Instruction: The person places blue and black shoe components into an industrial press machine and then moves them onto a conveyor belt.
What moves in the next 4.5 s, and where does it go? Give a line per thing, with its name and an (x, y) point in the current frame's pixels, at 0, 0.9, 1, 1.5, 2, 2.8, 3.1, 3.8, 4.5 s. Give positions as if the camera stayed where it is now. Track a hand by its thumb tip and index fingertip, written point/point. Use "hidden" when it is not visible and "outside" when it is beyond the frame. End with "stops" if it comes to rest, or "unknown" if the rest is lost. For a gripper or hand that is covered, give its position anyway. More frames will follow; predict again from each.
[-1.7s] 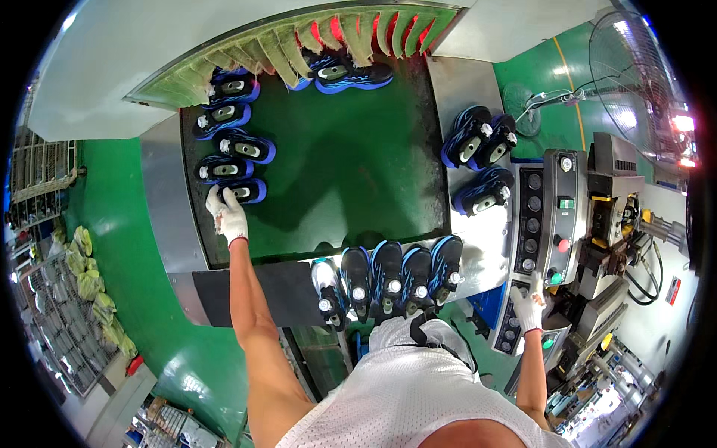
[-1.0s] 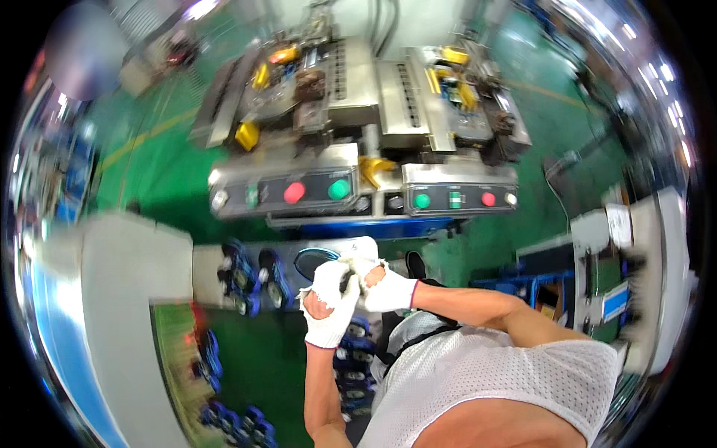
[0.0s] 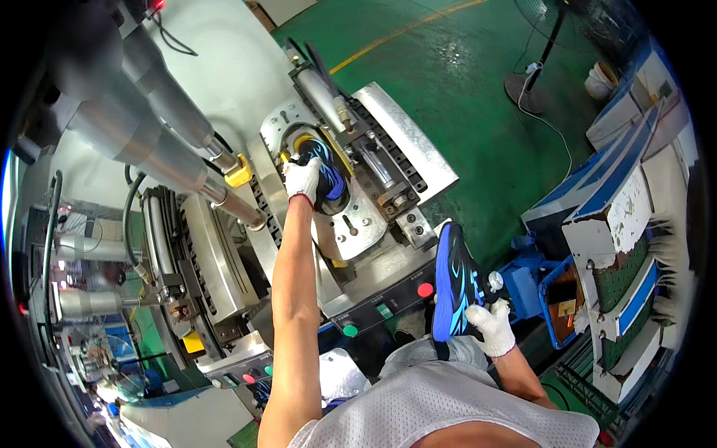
black and blue sneaker: (457, 282) (329, 160) (315, 166) hidden hidden hidden hidden hidden hidden
black and blue sneaker: (323, 174) (348, 393) (346, 390) (345, 390) (343, 381) (609, 355) (637, 319) hidden hidden
black and blue sneaker: (345, 412) (345, 412) (345, 412) (345, 412) (343, 399) (588, 333) (635, 263) hidden hidden
left hand: (315, 158)/(305, 161) (351, 392)/(338, 399) (356, 386)/(345, 397) (367, 409)/(352, 415) (354, 397)/(343, 400) (568, 343)/(579, 314) (633, 270)/(632, 241) (453, 367)/(457, 362) outside
right hand: (468, 311)/(464, 302) (321, 162)/(334, 149) (313, 170)/(329, 160) (362, 337)/(333, 320) (351, 381)/(347, 362) (605, 366)/(619, 356) (639, 310)/(649, 314) outside outside

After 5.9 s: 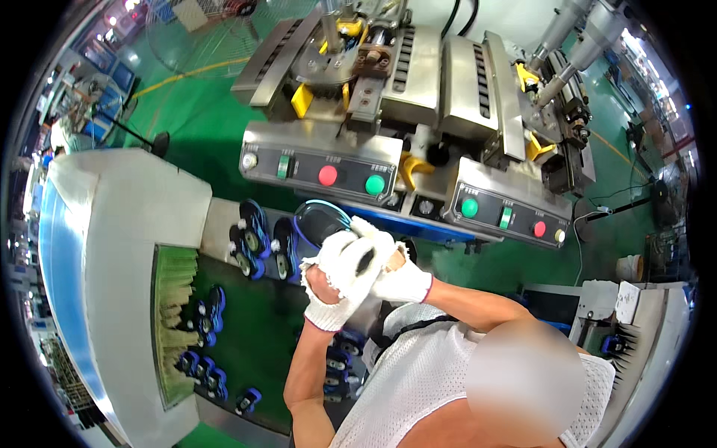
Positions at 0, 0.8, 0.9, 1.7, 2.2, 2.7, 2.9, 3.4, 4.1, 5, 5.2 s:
black and blue sneaker: (328, 230) (433, 176) (432, 175) (450, 175) (331, 71) (362, 64) (357, 56) (335, 74) hidden hidden hidden
black and blue sneaker: hidden (355, 49) (355, 49) (339, 62) (297, 224) (339, 309) (332, 303) (334, 306) (378, 282) (581, 390) (596, 387)
black and blue sneaker: (348, 343) (348, 343) (348, 343) (348, 343) (348, 343) (348, 343) (348, 343) (348, 343) (352, 287) (612, 339) (613, 341)
left hand: (375, 259)/(369, 244) (332, 119)/(323, 99) (332, 114)/(324, 95) (338, 58)/(321, 52) (301, 243)/(280, 240) (362, 311)/(346, 312) (351, 307)/(332, 314) (349, 331)/(324, 334) (359, 304)/(338, 289) (601, 346)/(612, 331) (592, 350)/(602, 333)
right hand: (356, 267)/(353, 228) (469, 176)/(435, 167) (467, 175)/(434, 166) (463, 180)/(452, 166) (332, 62)/(335, 61) (350, 69)/(354, 71) (334, 60)/(339, 58) (387, 240)/(376, 214) (388, 292)/(398, 279) (580, 387)/(579, 400) (597, 383)/(601, 393)

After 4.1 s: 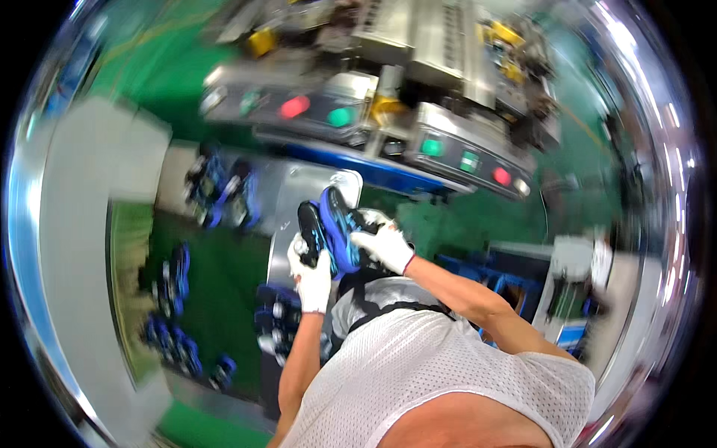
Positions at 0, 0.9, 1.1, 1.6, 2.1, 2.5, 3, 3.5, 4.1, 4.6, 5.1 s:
black and blue sneaker: (500, 45) (500, 45) (500, 45) (500, 45) (500, 45) (500, 45) (500, 45) (488, 69) (488, 73) (305, 263) (296, 265)
black and blue sneaker: (222, 376) (222, 376) (222, 376) (222, 376) (236, 373) (214, 317) (422, 176) (511, 200) (516, 104) (471, 62) hidden
black and blue sneaker: (343, 227) (560, 347) (577, 343) stops
black and blue sneaker: (315, 235) (590, 296) stops
left hand: (323, 254)/(299, 239) (579, 302)/(588, 288) (571, 305)/(579, 288) (220, 286)/(212, 287) (226, 379)/(221, 386) (213, 321)/(208, 321) (421, 152)/(420, 98) (488, 65)/(471, 47) (469, 79)/(453, 59) (303, 265)/(275, 264) (314, 266)/(294, 273)
right hand: (355, 238)/(365, 224) (559, 343)/(559, 357) (577, 339)/(582, 350) (438, 224)/(439, 210) (408, 229)/(410, 215) (289, 284)/(279, 255) (443, 197)/(436, 179) (492, 235)/(513, 215) (522, 117)/(520, 118) (465, 58)/(472, 66) (421, 147)/(414, 119)

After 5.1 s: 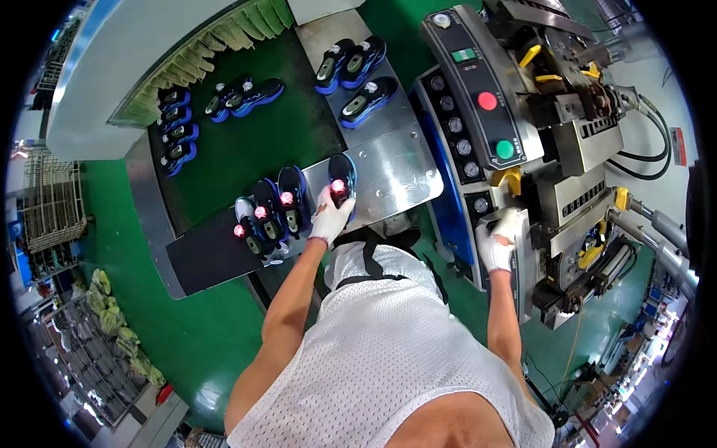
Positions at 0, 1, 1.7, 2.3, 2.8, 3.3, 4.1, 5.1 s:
black and blue sneaker: (342, 185) (421, 237) outside outside stops
black and blue sneaker: hidden hidden hidden hidden hidden hidden (585, 78) (557, 56)
black and blue sneaker: (294, 200) (400, 206) outside outside stops
black and blue sneaker: (255, 96) (255, 96) (255, 96) (255, 96) (255, 96) (265, 108) (425, 165) (554, 174)
left hand: (350, 201)/(329, 186) (385, 226)/(366, 206) (434, 430)/(455, 428) (430, 405)/(444, 402) (262, 113)/(259, 106) (269, 115)/(262, 102) (443, 98)/(454, 66) (542, 51)/(537, 28)
right hand: (499, 228)/(518, 209) (411, 245)/(405, 256) outside (429, 437)/(428, 447) (423, 284)/(437, 274) (401, 242)/(417, 232) (459, 181)/(447, 154) (553, 187)/(548, 180)

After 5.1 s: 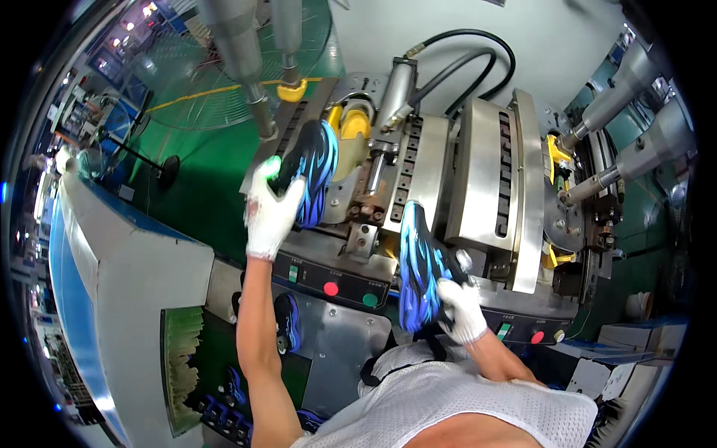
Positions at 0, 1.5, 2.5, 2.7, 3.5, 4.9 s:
black and blue sneaker: (310, 170) (327, 393) (411, 386) (491, 402) outside hidden
black and blue sneaker: (319, 424) (319, 424) (391, 372) (470, 391) (585, 413) hidden
black and blue sneaker: (426, 267) (324, 170) hidden hidden hidden hidden
left hand: (300, 183)/(277, 165) (341, 401)/(323, 403) (392, 389)/(379, 369) (456, 404)/(461, 380) (581, 419)/(596, 403) (257, 436)/(256, 435)
right hand: (433, 282)/(430, 267) (374, 289)/(356, 259) (414, 392)/(421, 384) (483, 408)/(493, 396) outside (399, 374)/(402, 354)

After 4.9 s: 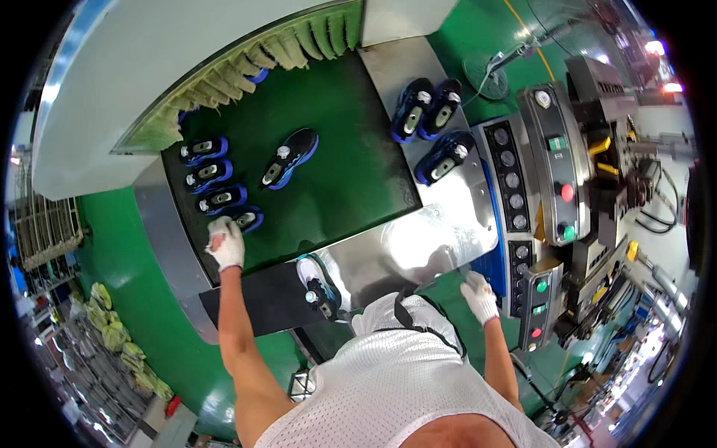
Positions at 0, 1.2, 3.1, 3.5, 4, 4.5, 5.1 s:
black and blue sneaker: hidden (594, 263) (441, 241) stops
black and blue sneaker: (239, 222) (568, 379) hidden hidden hidden (642, 299) (642, 299)
black and blue sneaker: (289, 158) hidden (295, 160) (340, 199) (546, 276) (602, 286) (610, 281)
left hand: (233, 223)/(230, 221) (592, 275)/(596, 255) (302, 165)/(284, 147) (344, 202)/(328, 183) (536, 253)/(554, 228) (559, 221)/(565, 198) (583, 205)/(592, 186)
right hand: (462, 288)/(471, 275) (537, 378)/(539, 368) (504, 292)/(526, 280) (471, 286)/(486, 270) (551, 276)/(541, 263) (597, 313)/(594, 274) (607, 302)/(603, 274)

